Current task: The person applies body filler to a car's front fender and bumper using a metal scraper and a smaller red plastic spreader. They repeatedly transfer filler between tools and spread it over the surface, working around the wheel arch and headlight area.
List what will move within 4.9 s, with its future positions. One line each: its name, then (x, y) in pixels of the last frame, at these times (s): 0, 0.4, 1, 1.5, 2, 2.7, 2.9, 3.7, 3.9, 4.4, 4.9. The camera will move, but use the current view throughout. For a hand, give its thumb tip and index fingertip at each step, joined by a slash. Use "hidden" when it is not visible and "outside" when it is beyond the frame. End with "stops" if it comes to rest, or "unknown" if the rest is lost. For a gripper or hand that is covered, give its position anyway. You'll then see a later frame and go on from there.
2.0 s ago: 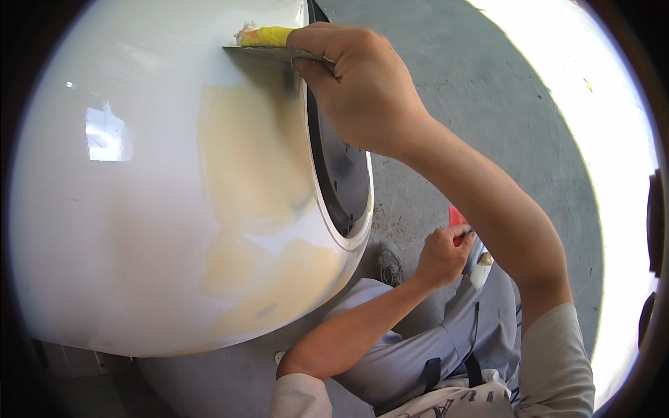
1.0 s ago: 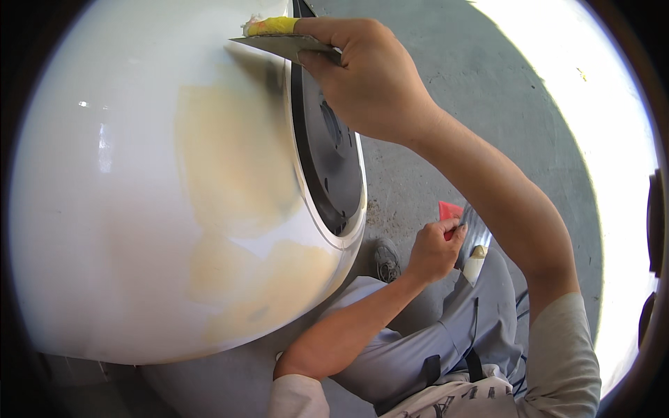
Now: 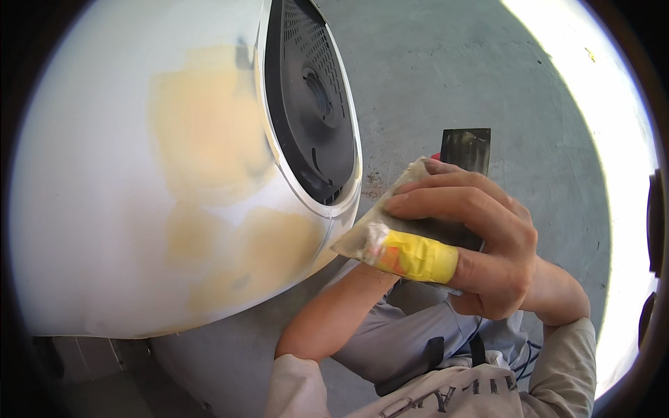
grey metal scraper: (406, 217) (475, 247) (496, 236) (476, 203) (458, 176) (431, 208) (438, 204) (435, 222) (438, 224) (441, 167) (438, 163)
dark steel filler plate: (466, 155) (465, 184) (439, 169) (515, 243) (509, 237) (462, 240) (472, 244) (473, 251) (470, 254) (475, 205) (491, 192)
red plastic spreader: (435, 158) (416, 153) (374, 144) (494, 186) (485, 173) (327, 12) outside (323, 71) (340, 109) (548, 227) (547, 252)
left hand: (439, 173)/(457, 173) (434, 190)/(460, 173) (413, 201)/(415, 167) (490, 242)/(494, 225) (484, 240)/(488, 231) (450, 235)/(445, 235) (457, 237)/(453, 239) (461, 236)/(454, 243) (460, 237)/(455, 243) (445, 208)/(463, 193) (454, 207)/(470, 192)
right hand: (414, 271)/(387, 250) (471, 281)/(467, 279) (500, 252)/(493, 225) (522, 184)/(508, 174) (517, 158)/(496, 164) (332, 18)/outside outside (359, 117)/(307, 59) (377, 128)/(320, 87) (547, 244)/(548, 215) (528, 271)/(535, 251)

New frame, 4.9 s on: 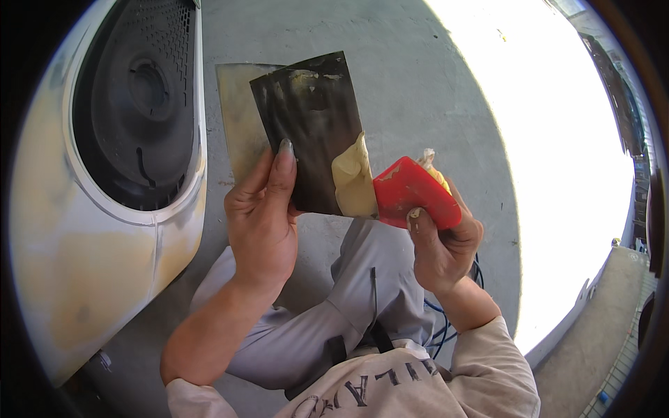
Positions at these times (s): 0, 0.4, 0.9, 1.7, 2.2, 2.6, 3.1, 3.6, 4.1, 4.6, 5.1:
grey metal scraper: (240, 120) (253, 116) (368, 164) (370, 177) (374, 179) (379, 181) (377, 178) (380, 177) (380, 178) (382, 176) (386, 177)
dark steel filler plate: (316, 138) (318, 143) (414, 200) (413, 214) (414, 219) (415, 220) (412, 218) (415, 218) (416, 217) (418, 214) (423, 212)
red plastic spreader: (415, 194) (384, 195) (216, 263) (179, 217) (175, 215) (180, 214) (175, 210) (178, 213) (178, 215) (179, 214) (174, 249)
left hand: (270, 165)/(289, 144) (294, 153)/(303, 148) (392, 216)/(397, 215) (393, 236)/(394, 225) (392, 241)/(391, 245) (395, 240)/(387, 251) (393, 235)/(383, 251) (396, 234)/(383, 253) (396, 233)/(386, 251) (399, 230)/(389, 248) (401, 232)/(396, 244)
right hand: (396, 221)/(397, 196) (394, 210)/(381, 198) (245, 261)/(235, 254) (189, 230)/(175, 207) (186, 229)/(174, 205) (187, 231)/(175, 207) (183, 228)/(172, 200) (186, 229)/(175, 203) (188, 233)/(177, 207) (186, 232)/(176, 206) (187, 256)/(171, 227)

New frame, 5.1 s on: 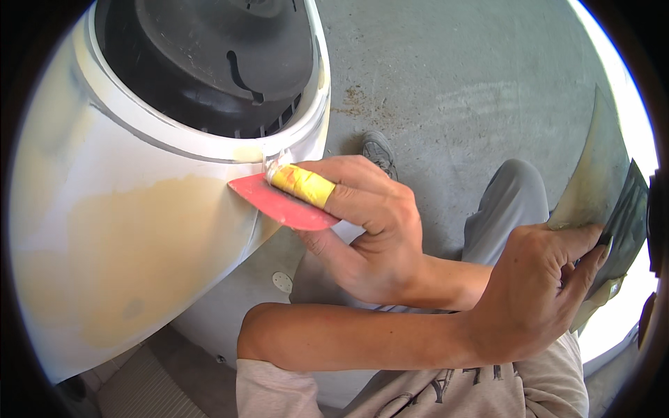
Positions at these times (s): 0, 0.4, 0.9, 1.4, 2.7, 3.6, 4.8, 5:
grey metal scraper: (594, 169) (588, 166) (593, 169) (595, 174) (598, 176) (558, 136) (470, 129) (525, 132)
dark steel filler plate: (620, 235) (617, 234) (621, 233) (620, 239) (620, 249) (601, 220) (552, 219) (573, 249)
red plastic spreader: (282, 204) (281, 169) (283, 156) (295, 154) (292, 149) (499, 137) (566, 236) (601, 243)
left hand: (594, 246)/(584, 259) (591, 249)/(578, 262) (596, 249)/(579, 268) (595, 251)/(578, 268) (593, 260)/(582, 277) (575, 222)/(581, 212) (526, 223)/(553, 190) (542, 237)/(569, 221)
right hand: (302, 212)/(280, 171) (295, 189)/(278, 148) (302, 176)/(282, 136) (309, 176)/(290, 139) (314, 146)/(305, 136) (532, 150)/(526, 131) (574, 257)/(578, 236) (597, 262)/(604, 229)

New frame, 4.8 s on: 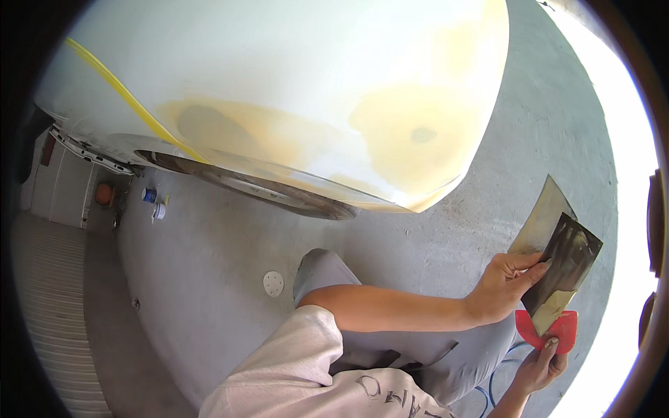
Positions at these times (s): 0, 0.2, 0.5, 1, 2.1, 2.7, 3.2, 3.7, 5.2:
grey metal scraper: (541, 217) (561, 229) (552, 255) (530, 250) (496, 280) (500, 266) (516, 308) (461, 357) (493, 166)
dark steel filler plate: (561, 272) (569, 290) (544, 317) (516, 318) (485, 324) (474, 319) (489, 302) (484, 309) (289, 144)
red plastic spreader: (548, 329) (569, 342) (577, 345) (512, 380) (511, 320) hidden hidden hidden (498, 292)
left hand: (551, 267)/(564, 261) (556, 277)/(568, 279) (533, 297)/(544, 306) (498, 288)/(518, 292) (475, 309)/(487, 305) (461, 302)/(468, 295) (485, 286)/(494, 288) (478, 293)/(487, 299) (288, 136)/(275, 123)
right hand: (549, 344)/(555, 331) (564, 353)/(574, 334) (568, 355)/(590, 323) (504, 389)/(540, 371) (517, 317)/(528, 310) (525, 261)/(516, 246) (518, 310)/(536, 300) (433, 371)/(442, 367) (489, 187)/(500, 168)

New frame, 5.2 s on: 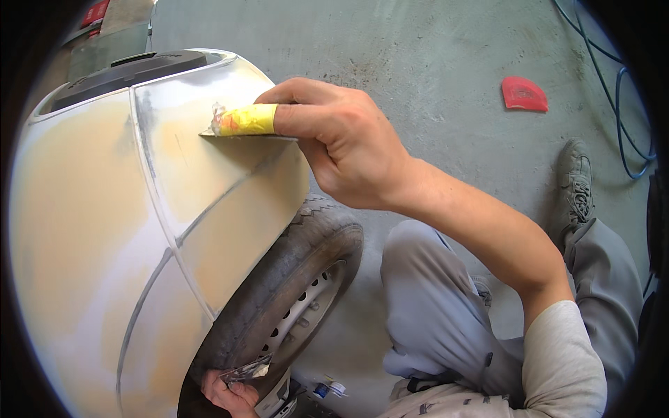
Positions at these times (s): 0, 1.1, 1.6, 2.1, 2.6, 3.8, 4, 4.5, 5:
grey metal scraper: (251, 136) (269, 172) (268, 157) (261, 124) (239, 106) (242, 139) (280, 164) (234, 120) (303, 160)
left hand: (234, 381)/(228, 374) (233, 387)/(232, 388) stops
right hand: (304, 128)/(249, 124) (308, 191)/(251, 184) (317, 158)/(262, 146) (314, 120)/(262, 111) (297, 99)/(243, 93) (298, 125)/(235, 122) (336, 152)/(269, 149) (281, 109)/(223, 103) (350, 160)/(296, 146)

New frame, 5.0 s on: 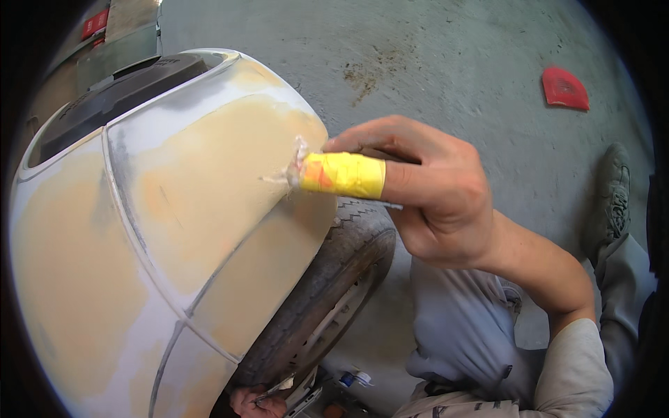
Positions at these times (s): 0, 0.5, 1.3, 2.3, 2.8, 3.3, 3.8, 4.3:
grey metal scraper: (329, 188) (244, 158) (301, 223) (322, 261) (302, 254) (311, 216) (303, 252) (336, 267)
dark steel filler plate: (274, 389) (278, 393) hidden hidden hidden (272, 400) stops
left hand: (260, 395)/(256, 393) (260, 402)/(259, 399) (263, 405)/(260, 401) (258, 407)/(254, 401) (250, 411)/(252, 401) stops
right hand: (387, 182)/(320, 175) (307, 134)/(225, 141) (305, 282)/(295, 259) (333, 296)/(312, 285) (321, 301)/(298, 289) (341, 259)/(312, 251) (319, 297)/(298, 287) (340, 301)/(325, 296)

